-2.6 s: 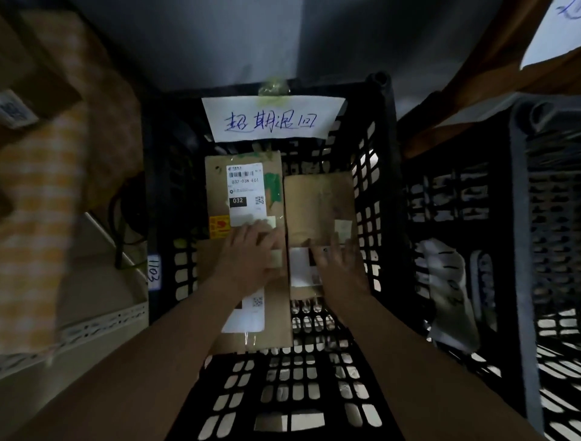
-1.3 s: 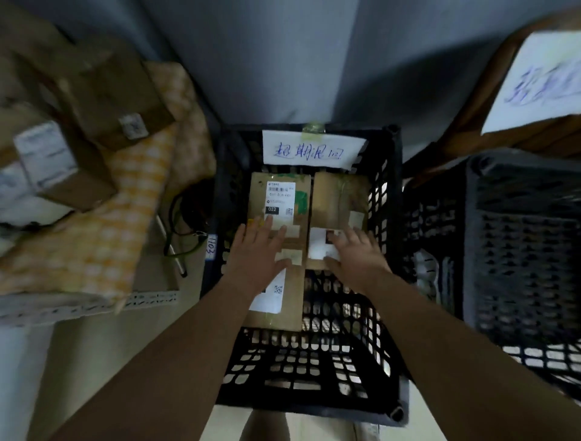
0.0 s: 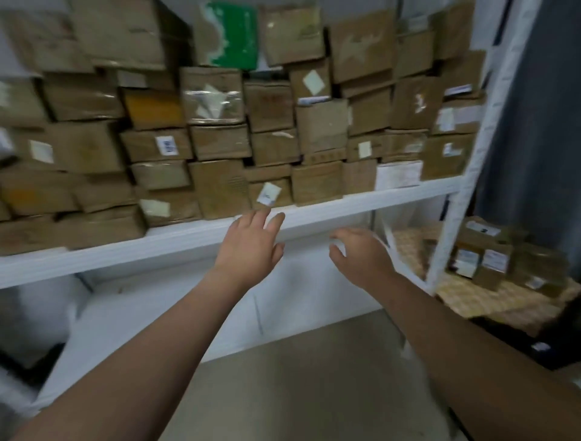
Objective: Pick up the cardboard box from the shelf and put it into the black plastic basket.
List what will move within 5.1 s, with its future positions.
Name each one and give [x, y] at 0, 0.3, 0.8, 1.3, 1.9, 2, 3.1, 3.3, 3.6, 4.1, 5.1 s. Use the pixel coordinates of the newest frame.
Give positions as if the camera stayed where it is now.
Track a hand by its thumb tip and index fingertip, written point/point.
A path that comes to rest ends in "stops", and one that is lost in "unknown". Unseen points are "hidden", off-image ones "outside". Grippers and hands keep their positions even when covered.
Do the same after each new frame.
small cardboard box with blue-marked label and yellow note: hidden outside outside outside outside outside outside outside outside outside [323, 333]
left hand: [282, 238]/[279, 208] [114, 256]/[107, 224] outside outside outside outside outside outside outside outside [282, 330]/[293, 301]
right hand: [334, 242]/[331, 231] [165, 238]/[164, 220] [28, 209]/[20, 191] outside outside outside outside outside outside outside [384, 356]/[384, 344]

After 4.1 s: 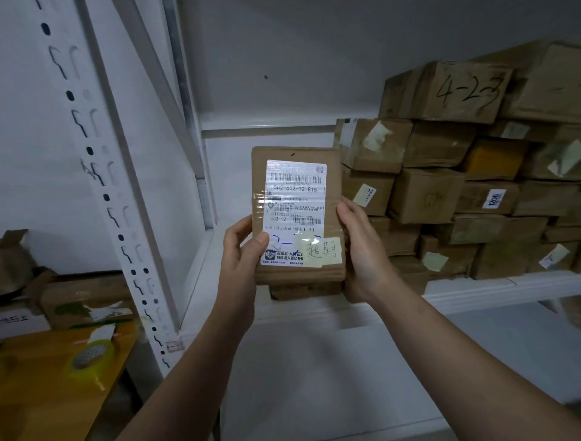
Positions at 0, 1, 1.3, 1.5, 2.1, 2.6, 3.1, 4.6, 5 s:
small cardboard box with blue-marked label and yellow note: [298, 216] outside outside outside outside outside outside outside outside
left hand: [269, 235]/[262, 218] outside outside outside outside outside outside outside outside
right hand: [329, 201]/[327, 194] outside outside outside outside outside outside outside outside

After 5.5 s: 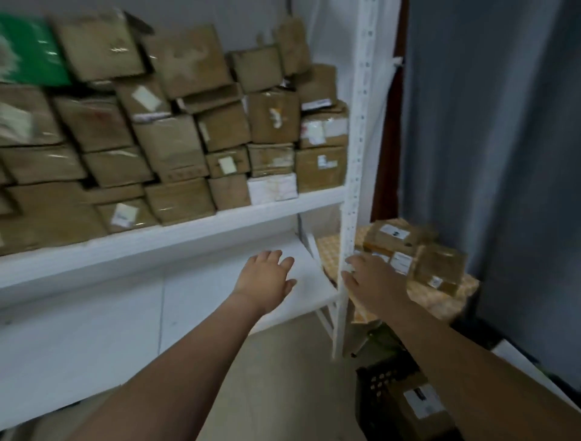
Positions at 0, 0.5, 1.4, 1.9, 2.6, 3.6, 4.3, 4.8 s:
left hand: [295, 275]/[290, 253] outside outside outside outside outside outside outside
right hand: [343, 267]/[347, 262] [15, 293]/[34, 270] outside outside outside outside outside outside

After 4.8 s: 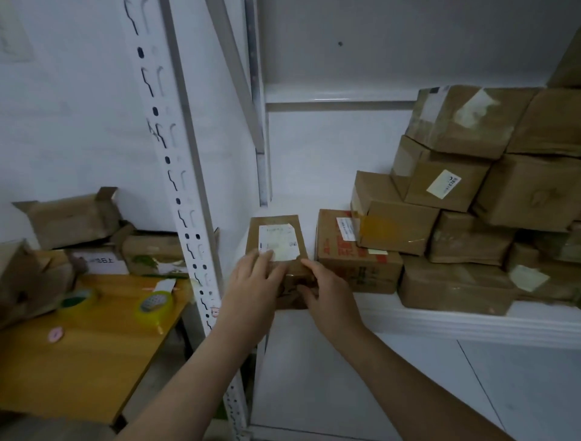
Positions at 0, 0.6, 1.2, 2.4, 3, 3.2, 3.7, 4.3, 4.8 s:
long cardboard box marked 4-2-3: [278, 255] [267, 234] [286, 250] stops
narrow taped cardboard box with 15H label: [469, 120] [469, 120] [469, 120] [472, 86] [454, 59] [407, 127] [366, 168] [361, 202] [358, 213]
left hand: [265, 314]/[277, 274] [270, 260]/[278, 235] [297, 254]/[287, 236] [460, 153]/[489, 65] [459, 100]/[440, 57] [383, 79]/[332, 40] [317, 156]/[316, 143] [345, 205]/[298, 137] [327, 215]/[295, 167]
right hand: [301, 282]/[301, 251] [312, 249]/[308, 231] [330, 244]/[324, 227] [572, 74]/[543, 67] [480, 85]/[481, 74] [475, 120]/[448, 93] [442, 161]/[463, 125] [444, 145]/[415, 163] [441, 167]/[430, 153]

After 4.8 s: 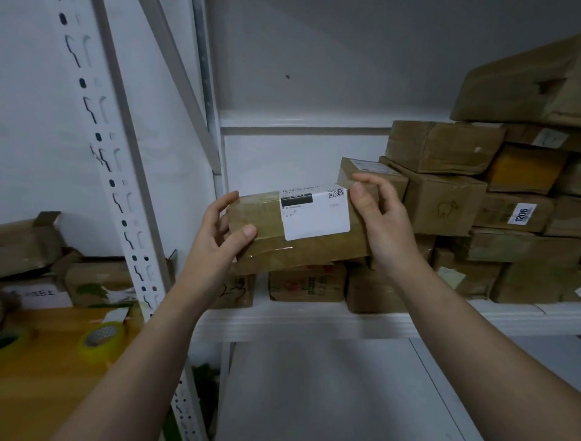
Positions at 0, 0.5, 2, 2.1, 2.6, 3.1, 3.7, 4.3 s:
narrow taped cardboard box with 15H label: [298, 227] [230, 203] [219, 233] stops
small cardboard box with red 4-1-15 on its label: [372, 177] [372, 177] [372, 177] [372, 177] [377, 184] [378, 155] [334, 127] [281, 191]
left hand: [265, 231]/[238, 188] [253, 245]/[214, 202] [312, 206]/[305, 170] [353, 207]/[344, 163] [380, 200]/[372, 164] [374, 208]/[365, 181] [310, 158]/[307, 142] [250, 209]/[252, 195]
right hand: [354, 187]/[349, 175] [296, 210]/[294, 188] [349, 192]/[342, 170] [384, 184]/[375, 166] [432, 197]/[425, 172] [402, 176]/[395, 156] [368, 178]/[392, 137] [316, 204]/[314, 190]

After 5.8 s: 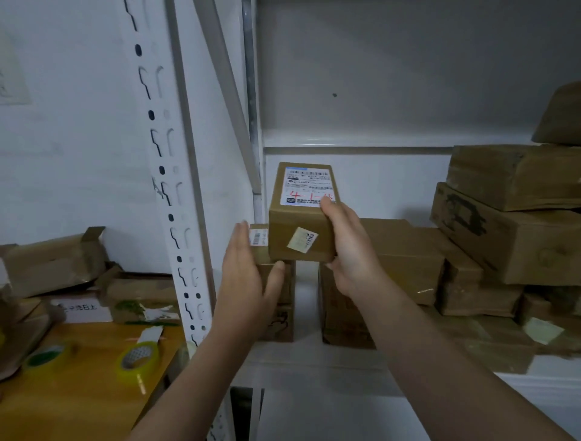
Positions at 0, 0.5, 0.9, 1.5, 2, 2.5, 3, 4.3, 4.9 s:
small cardboard box with red 4-1-15 on its label: [303, 212] [268, 223] [261, 223] stops
cardboard box with orange patch and yellow note: [399, 259] [399, 259] [399, 259] [399, 259] [382, 250] [394, 225] [387, 218] [396, 234] [397, 289]
left hand: [280, 258]/[245, 219] [268, 235]/[229, 203] [269, 257]/[270, 215] [399, 275]/[393, 232] [380, 264]/[364, 246] [383, 269]/[362, 245] [431, 248]/[327, 212] [365, 232]/[357, 216] [358, 303]/[347, 268]
right hand: [320, 199]/[325, 199] [300, 207]/[283, 214] [289, 215]/[270, 222] [413, 271]/[419, 243] [425, 250]/[424, 235] [432, 253]/[436, 228] [417, 294]/[432, 232] [454, 260]/[465, 224] [459, 326]/[460, 296]

